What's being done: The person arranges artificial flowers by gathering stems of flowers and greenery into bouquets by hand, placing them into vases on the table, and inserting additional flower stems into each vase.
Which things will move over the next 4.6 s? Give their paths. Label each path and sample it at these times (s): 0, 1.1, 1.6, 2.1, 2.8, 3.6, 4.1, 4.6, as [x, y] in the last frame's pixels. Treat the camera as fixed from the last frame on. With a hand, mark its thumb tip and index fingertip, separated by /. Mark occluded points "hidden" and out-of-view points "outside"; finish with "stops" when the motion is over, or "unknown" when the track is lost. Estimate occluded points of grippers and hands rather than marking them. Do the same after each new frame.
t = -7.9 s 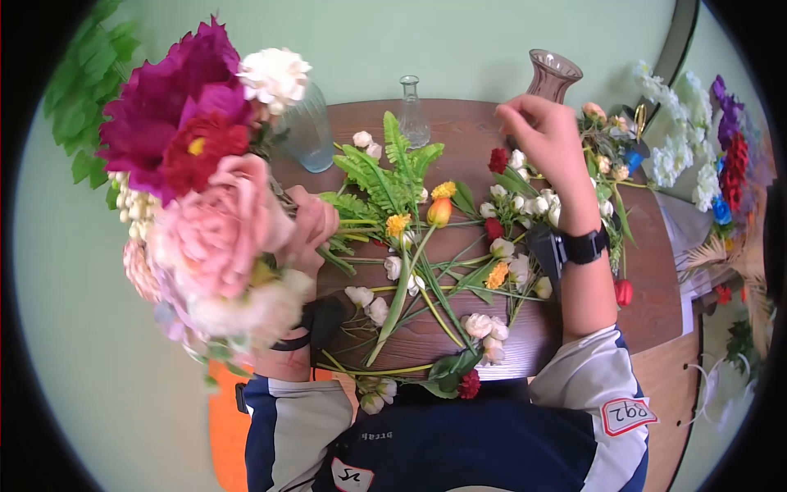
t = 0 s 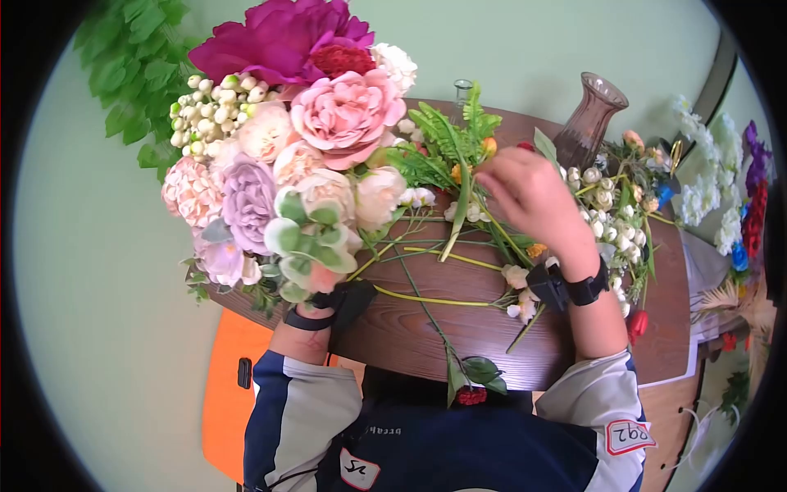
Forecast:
large pink and magenta mixed bouquet: [295, 160] [353, 169] [283, 168] [292, 168] [301, 168] [339, 174] [369, 168] [365, 164]
red tulip stem: [639, 301] [639, 301] [639, 301] [639, 301] [639, 301] [643, 307] [767, 237] [701, 163]
left hand: [343, 187]/[343, 197] [324, 194]/[345, 192] [319, 178]/[348, 178] unknown
right hand: [483, 183]/[488, 179] [404, 270]/[387, 256] [446, 239]/[449, 210] [494, 199]/[497, 186] [559, 166]/[554, 157] [657, 294]/[649, 285] [758, 237]/[754, 221] [687, 167]/[683, 169]

